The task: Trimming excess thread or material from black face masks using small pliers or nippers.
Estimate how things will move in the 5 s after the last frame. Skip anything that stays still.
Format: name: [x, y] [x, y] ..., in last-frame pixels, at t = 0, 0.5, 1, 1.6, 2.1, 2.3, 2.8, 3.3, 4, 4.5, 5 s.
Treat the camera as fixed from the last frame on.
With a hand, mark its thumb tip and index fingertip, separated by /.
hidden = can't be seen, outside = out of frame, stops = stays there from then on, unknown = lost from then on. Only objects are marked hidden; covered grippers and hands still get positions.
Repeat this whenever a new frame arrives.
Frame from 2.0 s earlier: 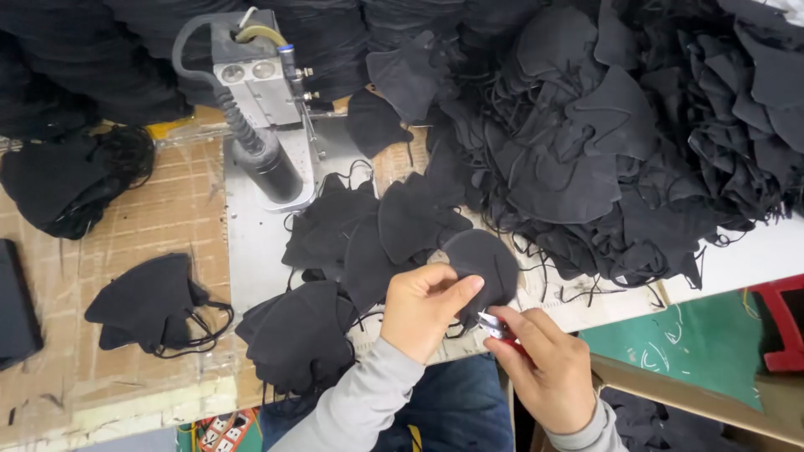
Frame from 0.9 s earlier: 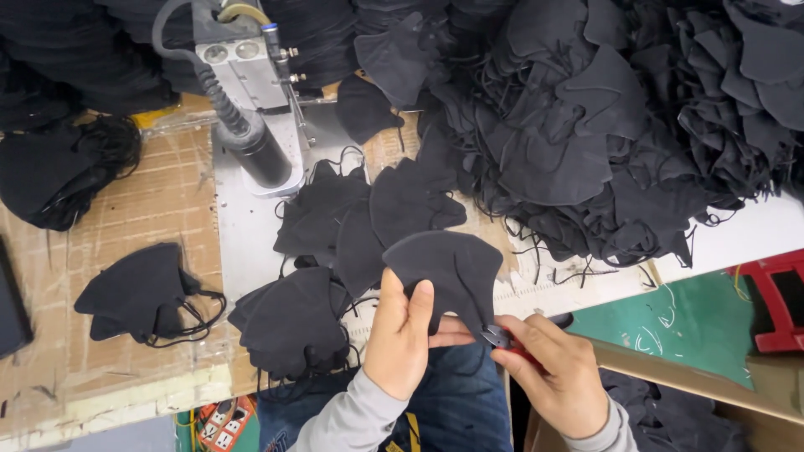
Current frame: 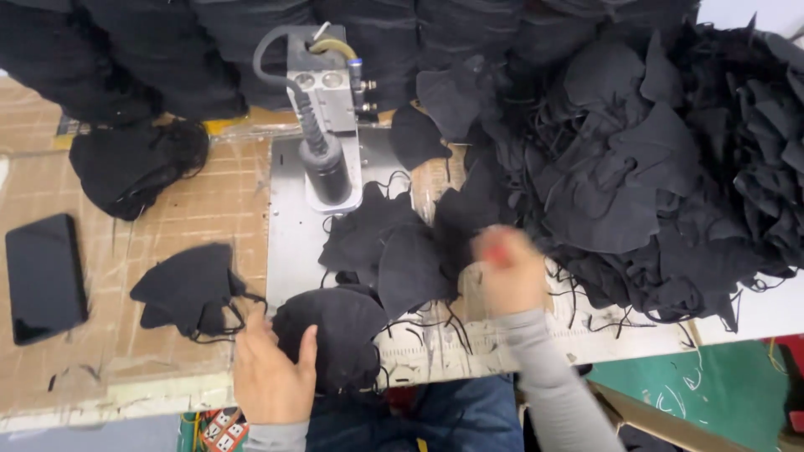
red-handled nippers: [496, 252] [566, 246] [484, 267] [419, 294] [552, 237] [546, 247] [499, 337] [518, 391] [513, 366] [475, 266] [437, 334]
black face mask: [467, 223] [491, 257] [328, 314] [316, 322] [316, 322] [316, 322] [316, 322] [316, 322] [316, 322] hidden hidden
black face mask: [408, 266] [408, 266] [408, 266] [394, 259] [484, 239] [477, 263] [495, 271] [492, 295] [470, 293] [340, 303] [315, 274]
left hand: [311, 327]/[265, 305] [463, 264]/[468, 250] [302, 319]/[294, 306] [309, 326]/[304, 314] [344, 301]/[339, 277] [437, 283]/[429, 253] [461, 288]/[465, 282] [463, 309]/[470, 284] [436, 304]/[446, 277] [320, 316]/[316, 310] [298, 291]/[297, 282]
right hand: [484, 244]/[487, 234] [537, 247]/[545, 260] [473, 263]/[476, 249] [406, 300]/[413, 264] [528, 233]/[534, 253] [520, 250]/[524, 262] [493, 351]/[495, 317] [506, 408]/[496, 376] [509, 378]/[516, 339] [458, 268]/[468, 250] [424, 354]/[413, 354]

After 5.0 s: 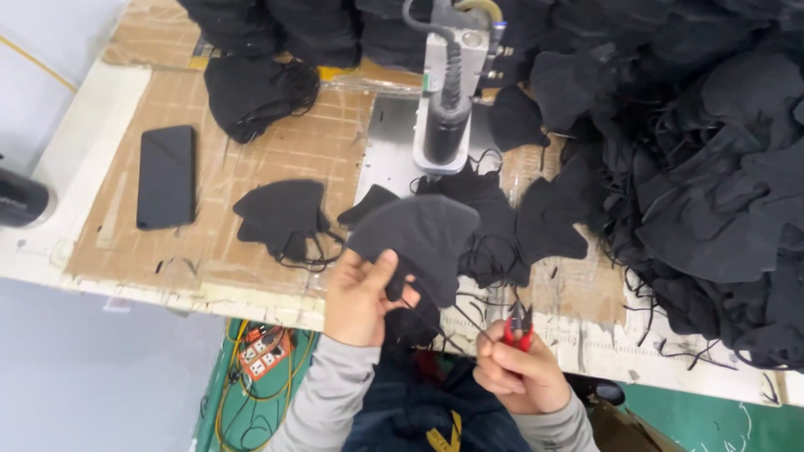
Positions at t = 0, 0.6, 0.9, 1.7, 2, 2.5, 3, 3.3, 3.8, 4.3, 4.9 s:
red-handled nippers: [518, 330] [410, 260] [437, 243] [544, 279] [689, 275] [780, 313] [566, 284] [590, 270] [613, 244] [708, 279] [593, 369]
black face mask: [417, 241] [317, 269] [282, 268] [411, 286] [399, 282] [389, 267] [389, 267] [389, 267] hidden hidden hidden
black face mask: [550, 220] [550, 220] [550, 220] [568, 225] [607, 226] [700, 288] [472, 300] [454, 292] [425, 289] stops
black face mask: [369, 207] [381, 212] [399, 209] hidden hidden hidden hidden hidden hidden hidden hidden
black face mask: hidden hidden hidden hidden hidden hidden [510, 231] [510, 231] [560, 241] [634, 265] [563, 288]
left hand: [392, 254]/[390, 245] [297, 289]/[296, 273] [261, 291]/[261, 278] [439, 324]/[433, 295] [422, 309]/[417, 287] [412, 293]/[410, 277] [439, 294]/[444, 283] [426, 289]/[427, 281] [404, 293]/[367, 250] [483, 319]/[491, 281] [534, 298]/[536, 305]
right hand: [499, 346]/[487, 343] [410, 269]/[411, 232] [442, 244]/[428, 216] [541, 283]/[555, 249] [665, 253]/[666, 251] [743, 299]/[746, 297] [537, 290]/[534, 287] [554, 268]/[546, 264] [582, 254]/[606, 249] [666, 271]/[680, 273] [579, 385]/[581, 352]

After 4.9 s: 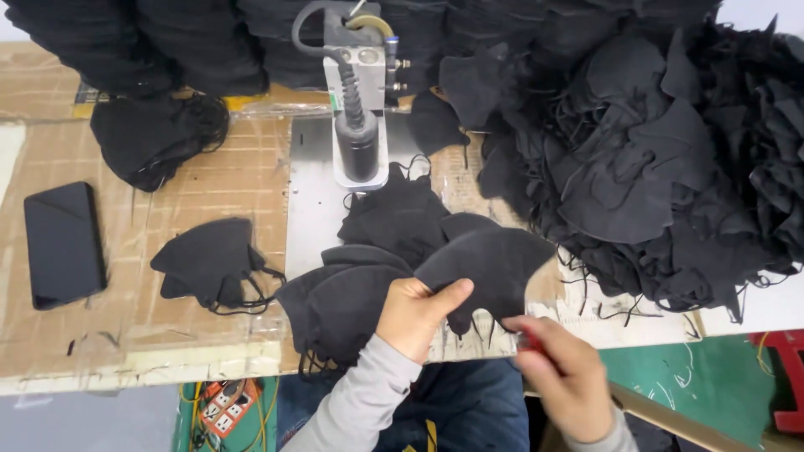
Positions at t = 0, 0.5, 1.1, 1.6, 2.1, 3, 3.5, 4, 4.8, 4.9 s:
red-handled nippers: [528, 339] [489, 346] [491, 350] [529, 387] [517, 356] [520, 227] [565, 282] [538, 299] [517, 348] [505, 342]
black face mask: [486, 270] [497, 292] [488, 283] [483, 286] [469, 283] [343, 289] stops
black face mask: [466, 226] [466, 226] [466, 226] [466, 226] [466, 226] [478, 237] [463, 272] [479, 298] [478, 283] [477, 278]
left hand: [465, 285]/[468, 291] [471, 299]/[476, 287] [468, 298]/[472, 285] [468, 305]/[470, 282] [450, 294]/[458, 277] [441, 323]/[444, 288] [457, 297]/[464, 274] [458, 299]/[455, 287] [469, 311]/[451, 340] [471, 316]/[460, 342]
right hand: [518, 357]/[514, 326] [484, 359]/[489, 324] [485, 366]/[487, 326] [519, 402]/[515, 367] [509, 374]/[516, 331] [503, 239]/[520, 225] [538, 281]/[538, 282] [510, 289]/[516, 268] [507, 359]/[508, 324] [499, 355]/[503, 318]

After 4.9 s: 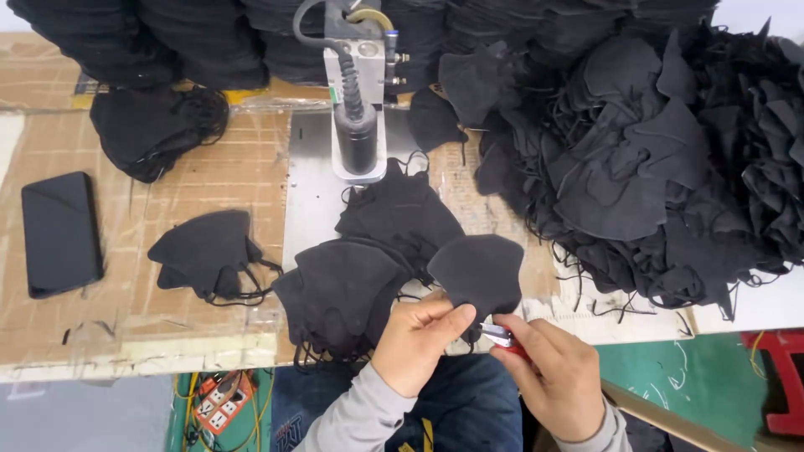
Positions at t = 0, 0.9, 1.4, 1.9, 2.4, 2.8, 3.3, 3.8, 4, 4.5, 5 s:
red-handled nippers: [504, 338] [520, 401] [515, 354] [498, 260] [508, 230] [623, 277] [539, 323] [549, 307] [548, 300] [505, 342] [502, 362]
black face mask: [477, 272] [469, 289] [457, 296] [342, 285] [328, 290] stops
black face mask: hidden hidden hidden [434, 235] [471, 241] [476, 266] [468, 279] [487, 295] [460, 278] [449, 280] [448, 293]
left hand: [470, 311]/[459, 338] [451, 314]/[435, 340] [436, 302]/[450, 301] [324, 313]/[311, 324] [390, 326]/[393, 298] [454, 278]/[455, 266] [433, 261]/[438, 266] [466, 290]/[472, 267] [458, 304]/[468, 288] [452, 306]/[458, 291] [453, 319]/[460, 306]
right hand: [498, 351]/[501, 313] [504, 427]/[499, 390] [508, 371]/[511, 328] [482, 266]/[494, 245] [484, 246]/[505, 240] [583, 270]/[577, 268] [530, 333]/[516, 313] [526, 319]/[535, 325] [530, 311]/[525, 311] [500, 358]/[506, 318] [505, 365]/[503, 335]

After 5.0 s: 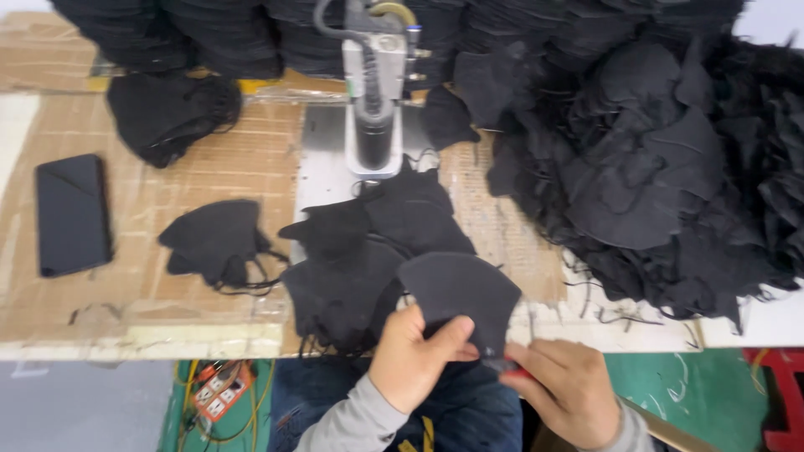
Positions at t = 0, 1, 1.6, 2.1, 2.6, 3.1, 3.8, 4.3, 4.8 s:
red-handled nippers: [510, 369] [402, 278] [394, 233] [592, 229] [535, 231] [596, 263] [538, 395] [489, 381] [470, 385]
black face mask: [461, 296] [356, 277] [351, 280] [346, 286] stops
small pile of black face masks: [411, 213] [411, 213] [415, 202] [484, 204] stops
black face mask: hidden hidden hidden [507, 224] [499, 221] [534, 260] [489, 302] [472, 305] [464, 301]
left hand: [463, 323]/[470, 310] [340, 312]/[335, 294] [387, 319]/[393, 293] [386, 312]/[388, 287] [393, 303]/[389, 280] [482, 304]/[473, 271] [456, 332]/[463, 302] [460, 334]/[468, 307] [448, 332]/[451, 315]
right hand: [513, 372]/[512, 342] [411, 278]/[387, 268] [385, 237]/[385, 213] [567, 219]/[568, 210] [513, 228]/[541, 220] [566, 257]/[574, 266] [525, 414]/[528, 370] [477, 395]/[491, 351] [466, 400]/[473, 362]

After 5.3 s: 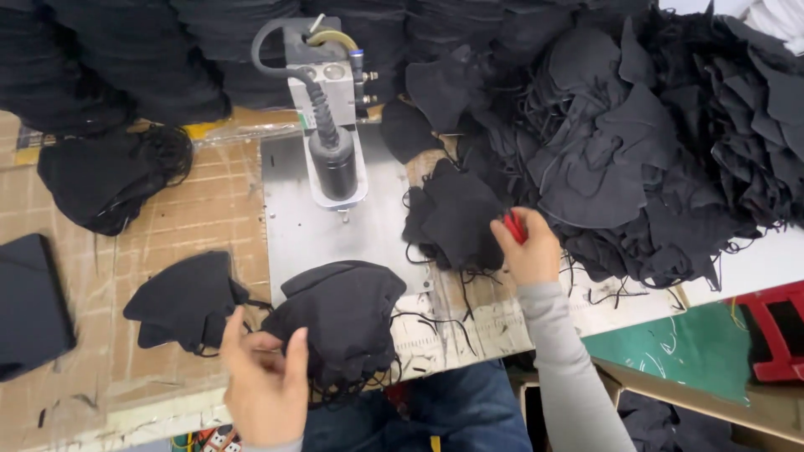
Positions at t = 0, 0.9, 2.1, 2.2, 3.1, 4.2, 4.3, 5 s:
red-handled nippers: [514, 226] [549, 300] [462, 357] [492, 315] [519, 196] [451, 349] [449, 350] [477, 360]
black face mask: [469, 229] [451, 281] [370, 311] [351, 306] [307, 322] stops
black face mask: hidden [451, 214] [451, 214] [451, 214] [458, 222] [420, 285] [429, 285] [414, 304]
left hand: [306, 337]/[238, 313] [432, 298]/[434, 280] [347, 329]/[346, 320] [335, 326]/[329, 313] [345, 316]/[346, 301] [419, 309]/[423, 338] [425, 311]/[425, 345] [401, 339]/[379, 376]
right hand: [495, 225]/[514, 213] [555, 294]/[542, 274] [456, 383]/[446, 391] [468, 317]/[462, 312] [497, 213]/[503, 198] [447, 363]/[445, 325] [445, 366]/[443, 327] [473, 369]/[467, 340]

